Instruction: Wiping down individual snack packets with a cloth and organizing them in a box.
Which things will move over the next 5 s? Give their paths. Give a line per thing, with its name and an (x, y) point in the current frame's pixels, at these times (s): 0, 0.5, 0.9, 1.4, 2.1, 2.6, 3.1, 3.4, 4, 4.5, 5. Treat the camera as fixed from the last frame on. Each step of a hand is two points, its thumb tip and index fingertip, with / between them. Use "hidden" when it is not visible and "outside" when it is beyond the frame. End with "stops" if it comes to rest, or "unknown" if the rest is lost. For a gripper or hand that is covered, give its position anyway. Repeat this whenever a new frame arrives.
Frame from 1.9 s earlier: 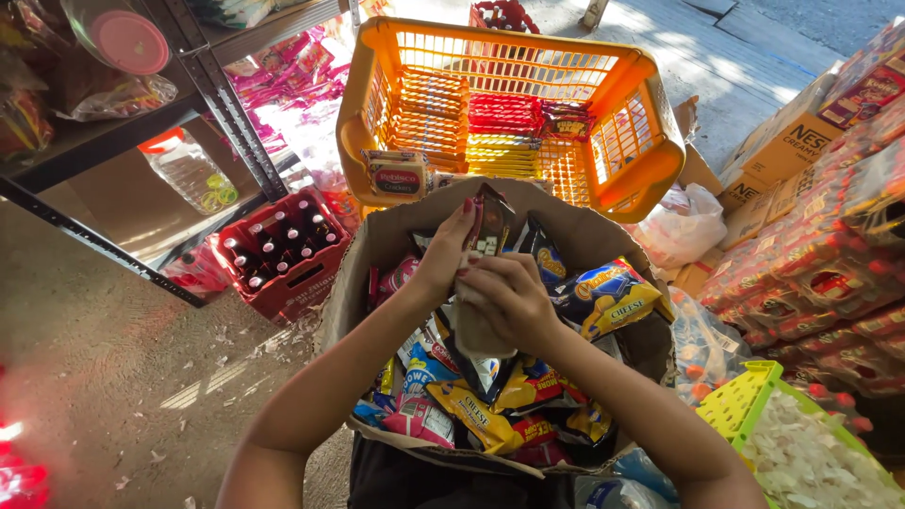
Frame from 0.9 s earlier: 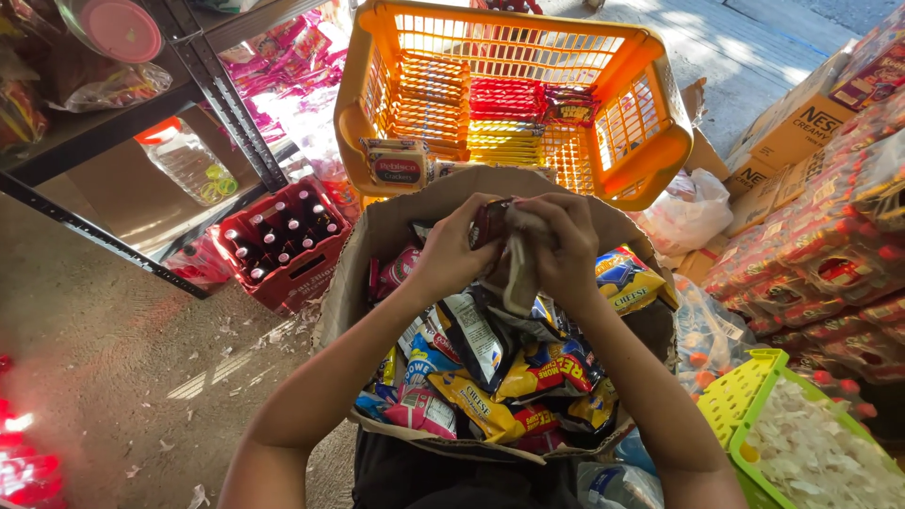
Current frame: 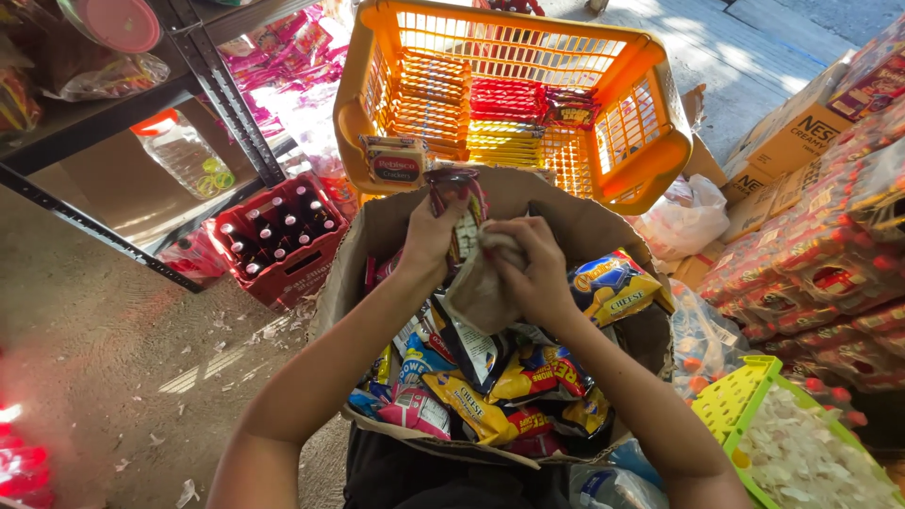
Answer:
maroon Fudgee Barr snack packet: (462, 216) (490, 238) (496, 221) (480, 227) (484, 257) (500, 258) (505, 249) (466, 210) (483, 214) (486, 227) (479, 260)
beige wiping cloth: (482, 287) (531, 260) (483, 295) (470, 310) (503, 263) (524, 262) (534, 241) (506, 282) (483, 296) (493, 281) (511, 269)
left hand: (466, 194)/(467, 190) (486, 203)/(502, 207) (482, 211)/(498, 223) (467, 203)/(483, 217) (485, 212)/(517, 220) (495, 214)/(521, 219) (515, 227)/(524, 211) (466, 182)/(473, 177) (474, 186)/(485, 189) (476, 191)/(504, 206) (489, 201)/(516, 215)
right hand: (501, 258)/(494, 228) (546, 223)/(556, 202) (501, 256)/(495, 235) (477, 286)/(467, 260) (511, 228)/(531, 203) (526, 220)/(542, 191) (532, 223)/(543, 195) (507, 257)/(515, 226) (473, 292)/(480, 260) (489, 269)/(506, 236) (510, 252)/(529, 225)

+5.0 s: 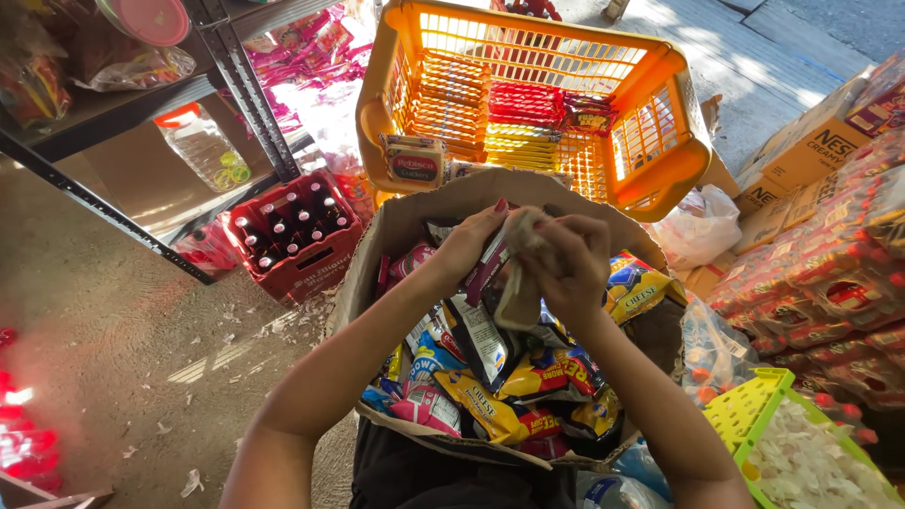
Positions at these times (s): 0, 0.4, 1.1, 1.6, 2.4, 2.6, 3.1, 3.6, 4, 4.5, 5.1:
maroon Fudgee Barr snack packet: (489, 262) (487, 266) (484, 250) (475, 238) (478, 237) (480, 240) (487, 258) (504, 219) (532, 218) (536, 216) (542, 223)
beige wiping cloth: (522, 271) (520, 276) (520, 277) (506, 303) (530, 319) (544, 312) (592, 272) (550, 308) (551, 288) stops
left hand: (502, 203)/(528, 218) (501, 203)/(526, 219) (490, 212)/(524, 209) (474, 195)/(508, 183) (482, 185)/(489, 177) (485, 188)/(489, 175) (506, 216)/(516, 190) (491, 194)/(484, 168) (498, 198)/(504, 191) (497, 196)/(504, 185) (504, 212)/(507, 201)
right hand: (522, 254)/(542, 228) (514, 262)/(520, 239) (510, 262)/(518, 233) (485, 293)/(485, 258) (506, 272)/(509, 243) (524, 262)/(547, 230) (549, 221)/(572, 195) (528, 241)/(525, 222) (573, 213)/(576, 206) (589, 205)/(591, 211) (605, 199)/(602, 213)

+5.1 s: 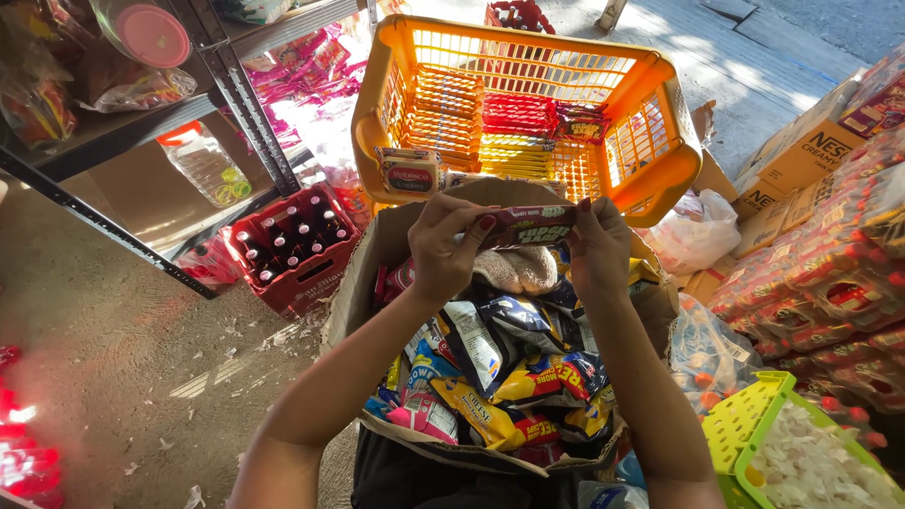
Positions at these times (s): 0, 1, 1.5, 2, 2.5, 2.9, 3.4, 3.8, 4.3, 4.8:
maroon Fudgee Barr snack packet: (529, 228) (511, 274) (501, 254) (500, 264) (493, 253) (510, 252) (499, 242) (493, 228) (519, 230) (497, 275)
left hand: (490, 218)/(492, 207) (526, 296)/(524, 271) (517, 272)/(501, 253) (514, 254)/(506, 240) (503, 241)/(501, 232) (494, 231)/(490, 225) (484, 216)/(483, 210) (461, 199)/(458, 204) (482, 220)/(474, 218) (505, 264)/(519, 238)
right hand: (590, 203)/(588, 216) (517, 257)/(525, 253) (521, 251)/(521, 242) (524, 234)/(532, 231) (520, 237)/(522, 231) (532, 229)/(526, 217) (515, 241)/(510, 223) (543, 216)/(538, 213) (584, 196)/(582, 200) (533, 225)/(529, 223)

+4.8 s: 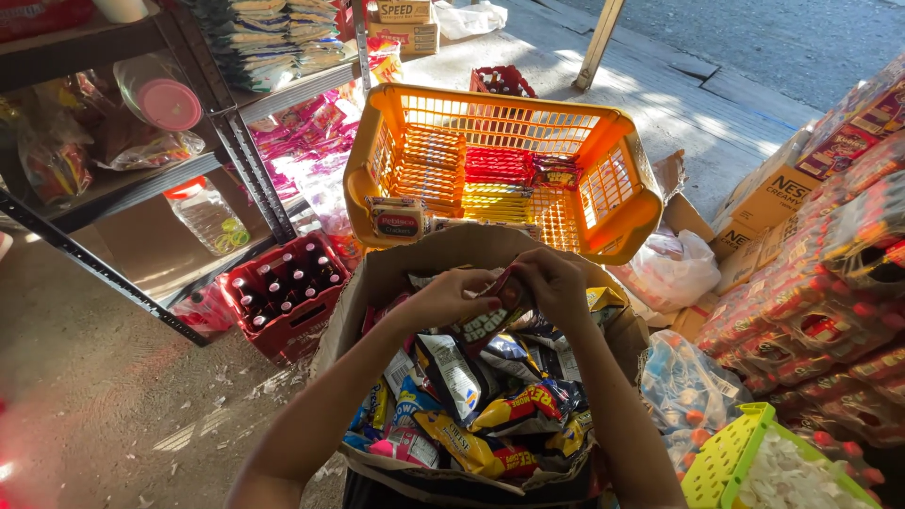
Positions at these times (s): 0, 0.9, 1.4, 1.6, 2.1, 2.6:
maroon Fudgee Barr snack packet: (491, 312) (483, 289) (469, 266) (477, 267) (479, 264) (464, 244)
left hand: (498, 302)/(511, 278) (497, 291)/(496, 263) (481, 264)/(477, 243) (491, 273)/(482, 246) (487, 266)/(477, 243) (465, 241)/(452, 230)
right hand: (522, 265)/(519, 263) (516, 265)/(512, 267) (527, 242)/(513, 242) (494, 259)/(490, 249) (499, 258)/(497, 253) (506, 251)/(496, 243)

